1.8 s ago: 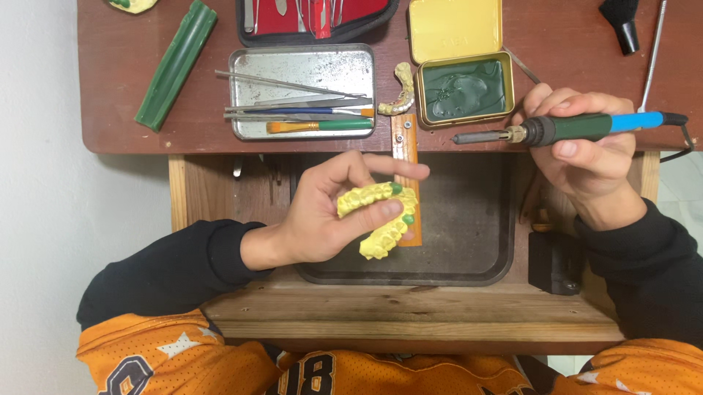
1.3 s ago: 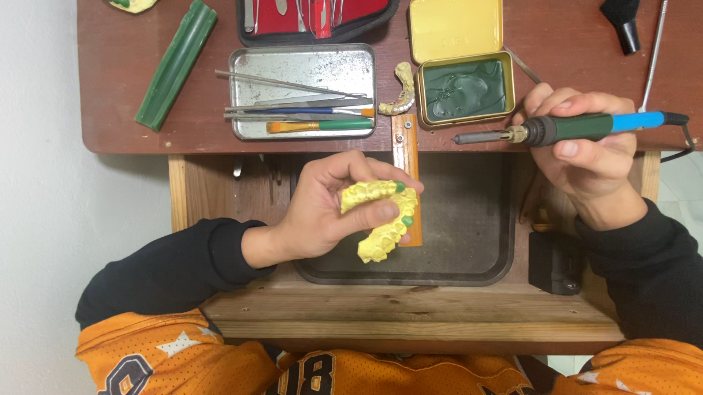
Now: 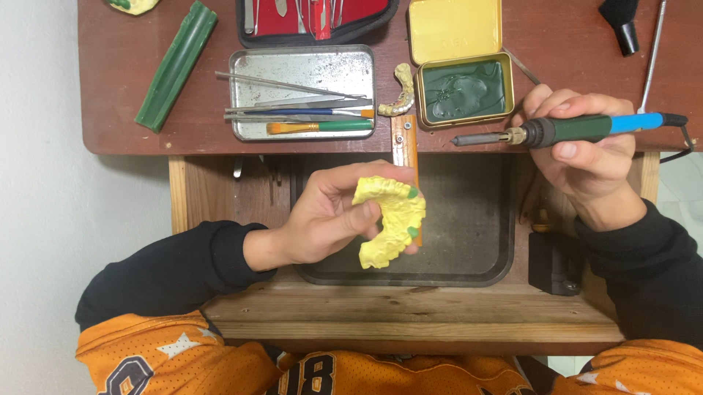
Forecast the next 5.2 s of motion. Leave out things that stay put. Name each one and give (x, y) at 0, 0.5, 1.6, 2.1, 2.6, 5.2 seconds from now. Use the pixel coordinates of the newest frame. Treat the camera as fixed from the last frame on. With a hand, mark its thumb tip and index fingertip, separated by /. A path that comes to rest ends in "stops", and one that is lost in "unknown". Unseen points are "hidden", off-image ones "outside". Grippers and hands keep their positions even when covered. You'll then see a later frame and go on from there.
yellow dental cast with two green wax teeth: (395, 219) (395, 241) (397, 234) (393, 227) (385, 222) (405, 203)
left hand: (378, 210)/(411, 180) (381, 242)/(397, 204) (381, 234)/(384, 195) (379, 227)/(400, 189) (373, 212)/(417, 185) (402, 190)/(419, 164)
right hand: (557, 149)/(557, 115) (559, 149)/(558, 115) (559, 150)/(558, 115) (558, 150)/(557, 116) (558, 151)/(555, 116) outside

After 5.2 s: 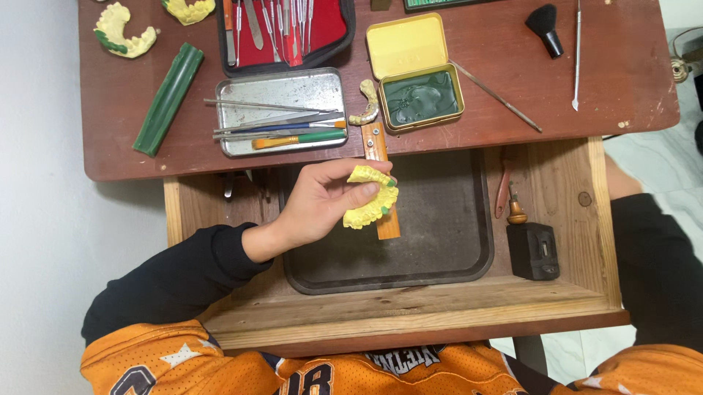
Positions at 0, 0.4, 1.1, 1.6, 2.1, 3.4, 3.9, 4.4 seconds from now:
yellow dental cast with two green wax teeth: (379, 199) (379, 199) (379, 214) (367, 205) (364, 196) (382, 212) (382, 212) (383, 204)
left hand: (375, 186)/(388, 164) (381, 188)/(389, 159) (389, 209)/(390, 187) (373, 199)/(373, 189) (375, 196)/(369, 175) (389, 214)/(404, 192) (388, 212)/(403, 191) (384, 199)/(394, 182)
right hand: (670, 145)/(664, 144) (594, 165)/(598, 163) (410, 218)/(407, 197) (386, 197)/(388, 189) (387, 147)/(394, 133) unknown

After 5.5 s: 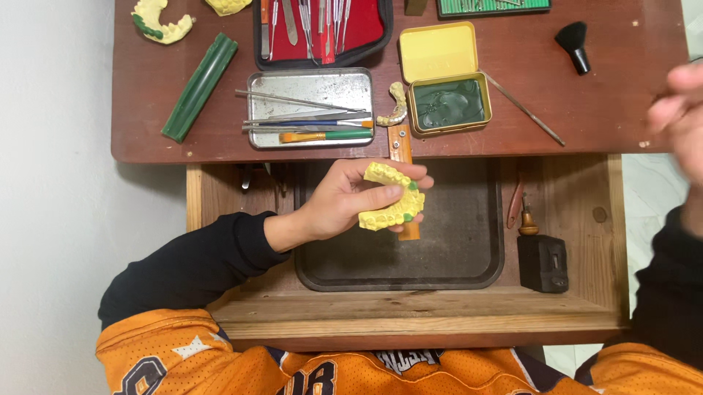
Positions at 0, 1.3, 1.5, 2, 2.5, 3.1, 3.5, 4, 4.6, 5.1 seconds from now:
yellow dental cast with two green wax teeth: (398, 201) (396, 201) (398, 205) (399, 213) (398, 215) (392, 219) (395, 220) (396, 223) (396, 215) (401, 232)
silver double-ended wax carver: hidden (513, 218) (505, 233) (497, 246) (495, 247) (518, 238) (521, 233) (526, 232) (544, 214) (519, 241)
left hand: (399, 193)/(421, 174) (393, 191)/(406, 175) (395, 196)/(406, 178) (396, 204)/(407, 188) (395, 205)/(405, 190) (400, 208)/(418, 198) (405, 209)/(422, 200) (408, 213)/(426, 203) (400, 209)/(409, 192) (400, 225)/(401, 223)

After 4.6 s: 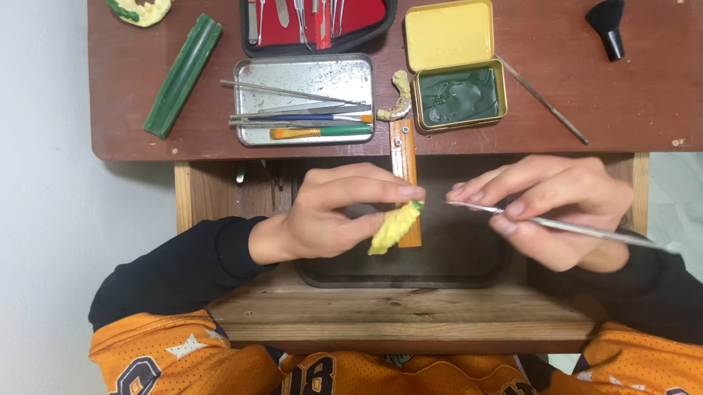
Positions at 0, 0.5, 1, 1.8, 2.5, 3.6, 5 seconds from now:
yellow dental cast with two green wax teeth: (395, 225) (400, 246) (398, 248) (379, 203) (390, 219) stops
silver double-ended wax carver: (562, 226) (532, 255) (524, 265) (538, 238) (507, 243) (496, 247) (493, 260)
left hand: (400, 217)/(410, 200) (399, 237)/(400, 235) (398, 240)/(398, 242) (387, 206)/(371, 202) (413, 237)/(401, 207) stops
right hand: (493, 222)/(511, 215) (460, 256)/(472, 256) (448, 262)/(463, 262) (474, 237)/(492, 226) (442, 245)/(466, 237) (433, 243)/(453, 244) (429, 245)/(450, 251)

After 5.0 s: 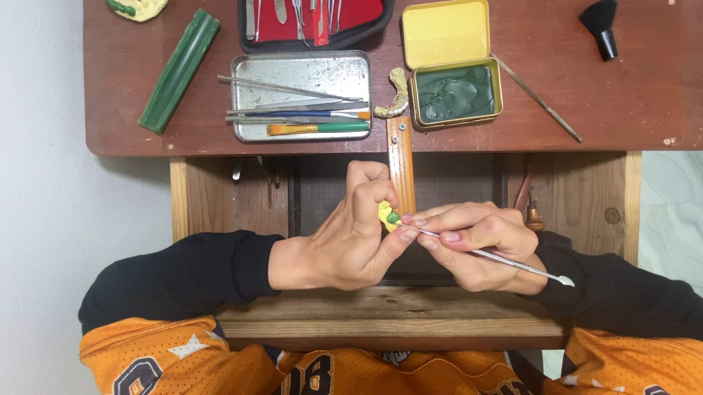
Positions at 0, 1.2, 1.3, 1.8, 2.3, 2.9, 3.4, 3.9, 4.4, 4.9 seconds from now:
yellow dental cast with two green wax teeth: (389, 217) (394, 216) (394, 218) (395, 221) (399, 227) (397, 218) (401, 229) stops
silver double-ended wax carver: (489, 256) (492, 266) (492, 271) (490, 280) (522, 228) (520, 229) (523, 223) (522, 216) (524, 217) (529, 225)
left hand: (409, 229)/(397, 207) (408, 229)/(401, 210) (409, 230)/(401, 211) (410, 233)/(405, 211) (418, 246)/(409, 218) (416, 249)/(416, 231) stops
right hand: (426, 242)/(446, 247) (426, 245)/(441, 255) (425, 247)/(438, 259) (426, 246)/(436, 260) (451, 241)/(476, 232) stops

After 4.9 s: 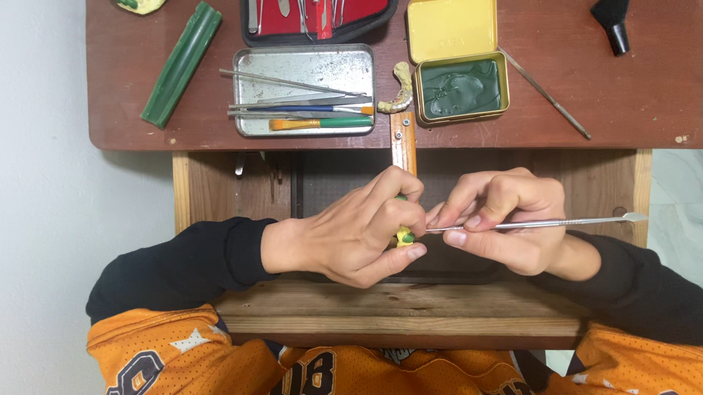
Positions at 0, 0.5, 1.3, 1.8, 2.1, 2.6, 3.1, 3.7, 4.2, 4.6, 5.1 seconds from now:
yellow dental cast with two green wax teeth: (403, 230) (404, 236) (403, 236) (403, 237) (404, 233) (404, 234) (405, 236) (403, 238) (402, 239) (405, 230) (398, 206)
silver double-ended wax carver: (534, 224) (527, 218) (524, 215) (521, 213) (529, 216) (525, 199) (529, 204) (523, 198) (521, 201) (534, 200) (517, 244)
left hand: (419, 247)/(419, 226) (418, 251)/(420, 229) (419, 250)/(420, 230) (418, 250)/(420, 230) (418, 244)/(419, 223) (418, 245)/(420, 225) (418, 248)/(423, 227) (416, 246)/(418, 229) (413, 249)/(417, 231) (422, 254)/(424, 211) (413, 224)/(409, 190)
right hand: (449, 239)/(483, 233) (450, 238)/(482, 231) (446, 239)/(477, 231) (445, 239)/(476, 230) (448, 237)/(476, 229) (445, 234)/(475, 224) (447, 238)/(477, 226) (440, 239)/(467, 228) (440, 245)/(466, 231) (461, 234)/(483, 217) (434, 236)/(470, 236)

